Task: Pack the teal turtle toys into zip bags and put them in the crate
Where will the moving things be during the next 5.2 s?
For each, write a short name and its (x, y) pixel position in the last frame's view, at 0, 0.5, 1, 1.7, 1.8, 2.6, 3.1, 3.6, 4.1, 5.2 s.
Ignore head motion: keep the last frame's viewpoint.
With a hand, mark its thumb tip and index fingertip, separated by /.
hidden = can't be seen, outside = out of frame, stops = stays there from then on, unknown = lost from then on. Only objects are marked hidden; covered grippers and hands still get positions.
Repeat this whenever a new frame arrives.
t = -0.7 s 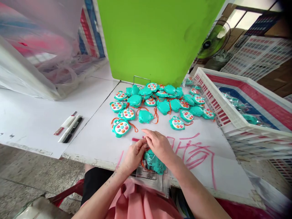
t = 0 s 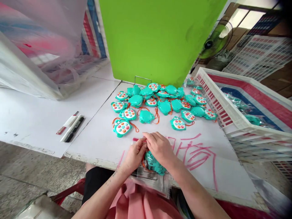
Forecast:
teal turtle toy: (155, 163) (154, 162) (154, 163) (156, 160) (156, 159) (158, 155) (163, 155) (278, 112) hidden hidden
clear zip bag: (154, 164) (154, 163) (154, 163) (157, 156) (156, 156) (157, 155) (161, 154) (278, 112) hidden hidden
clear zip bag: hidden hidden hidden hidden hidden (147, 170) (147, 170) (148, 165) stops
left hand: (147, 144)/(150, 139) (147, 144)/(150, 139) (147, 145)/(152, 142) (150, 147)/(150, 148) (148, 146)/(149, 148) (142, 146)/(145, 148) (143, 142)/(142, 151) (145, 143)/(148, 150) (145, 145)/(149, 144) (149, 146)/(147, 151)
right hand: (148, 140)/(142, 135) (149, 139)/(145, 132) (149, 139)/(143, 135) (198, 135)/(197, 127) (183, 136)/(182, 135) (173, 144)/(169, 145) (175, 145)/(176, 152) (163, 141)/(160, 137) (148, 147)/(152, 146) (157, 141)/(156, 137)

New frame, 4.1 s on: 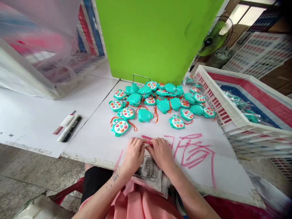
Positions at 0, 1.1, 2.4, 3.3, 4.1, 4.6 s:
teal turtle toy: (177, 122) (177, 122) (161, 136) (152, 146) (173, 129) (155, 145)
left hand: (143, 144)/(148, 143) (147, 145)/(145, 150) (147, 146)/(147, 139) (147, 148)/(149, 141) (149, 149)/(145, 133) (146, 146)/(147, 150)
right hand: (146, 146)/(151, 145) (155, 140)/(155, 136) (165, 141)/(158, 129) (157, 150)/(152, 140) (169, 136)/(178, 130) (157, 151)/(157, 139)

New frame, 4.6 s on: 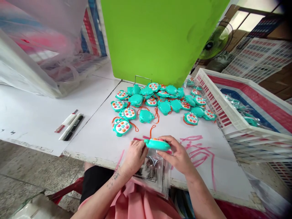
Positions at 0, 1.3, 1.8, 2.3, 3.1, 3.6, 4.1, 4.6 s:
teal turtle toy: (157, 145) (151, 148) (151, 149) (150, 172) (150, 160) (149, 162) stops
left hand: (147, 147)/(148, 150) (150, 148)/(149, 148) (150, 148)/(148, 149) (149, 147)/(148, 149) (144, 141)/(144, 146) stops
right hand: (159, 151)/(159, 139) (159, 146)/(156, 139) (160, 148)/(154, 142) (163, 142)/(156, 139) (153, 141)/(150, 140) (149, 143)/(149, 149) (152, 141)/(149, 139) (148, 143)/(147, 139)

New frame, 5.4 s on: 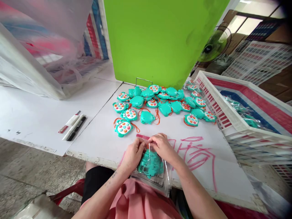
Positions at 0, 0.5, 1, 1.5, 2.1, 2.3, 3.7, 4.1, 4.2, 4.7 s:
left hand: (145, 142)/(145, 146) (148, 145)/(148, 141) (148, 146)/(151, 142) (147, 146)/(149, 144) (148, 147)/(151, 147) (148, 147)/(151, 146) (147, 146)/(146, 147) (147, 146)/(147, 148) (147, 146)/(147, 148) (147, 145)/(148, 140)
right hand: (150, 143)/(148, 144) (151, 142)/(146, 136) (149, 141)/(146, 135) (146, 141)/(141, 135) (151, 141)/(146, 142) (153, 141)/(149, 141) (178, 136)/(174, 135) (156, 143)/(156, 144) (156, 143)/(157, 144) (154, 146)/(149, 145)

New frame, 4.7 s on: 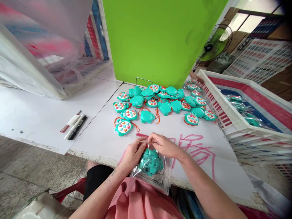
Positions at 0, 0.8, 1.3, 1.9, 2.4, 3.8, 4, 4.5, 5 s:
teal turtle toy: (151, 162) (151, 160) (155, 159) (157, 159) (154, 157) (264, 96) (290, 108) hidden hidden
clear zip bag: (151, 164) (152, 160) (155, 157) (155, 156) (154, 156) (264, 97) (286, 109) hidden hidden
clear zip bag: hidden hidden (151, 176) (151, 176) (151, 176) (149, 159) (149, 160) (148, 162) (149, 164)
left hand: (147, 144)/(148, 138) (146, 145)/(148, 143) (144, 145)/(149, 144) (144, 145)/(150, 150) (143, 143)/(145, 143) (145, 144)/(146, 142) (144, 145)/(147, 143) (145, 147)/(149, 146) (147, 150)/(154, 142)
right hand: (154, 144)/(148, 144) (159, 144)/(157, 132) (168, 145)/(165, 142) (171, 137)/(164, 140) (167, 142)/(163, 138) (250, 116)/(252, 114) (185, 129)/(183, 127) (150, 144)/(151, 144) (151, 143)/(152, 144)

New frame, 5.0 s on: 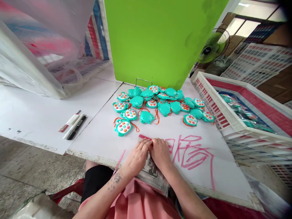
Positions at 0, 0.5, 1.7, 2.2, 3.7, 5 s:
teal turtle toy: (123, 127) (123, 127) (164, 151) (160, 157) (152, 152) (149, 160)
left hand: (146, 151)/(154, 142) (150, 149)/(151, 147) (152, 151)/(151, 135) (150, 149)/(153, 141) (152, 150)/(152, 150) (149, 143)/(148, 138)
right hand: (151, 144)/(152, 145) (157, 141)/(154, 138) (165, 156)/(160, 144) (162, 164)/(157, 152) (152, 142)/(147, 138) (161, 140)/(158, 132)

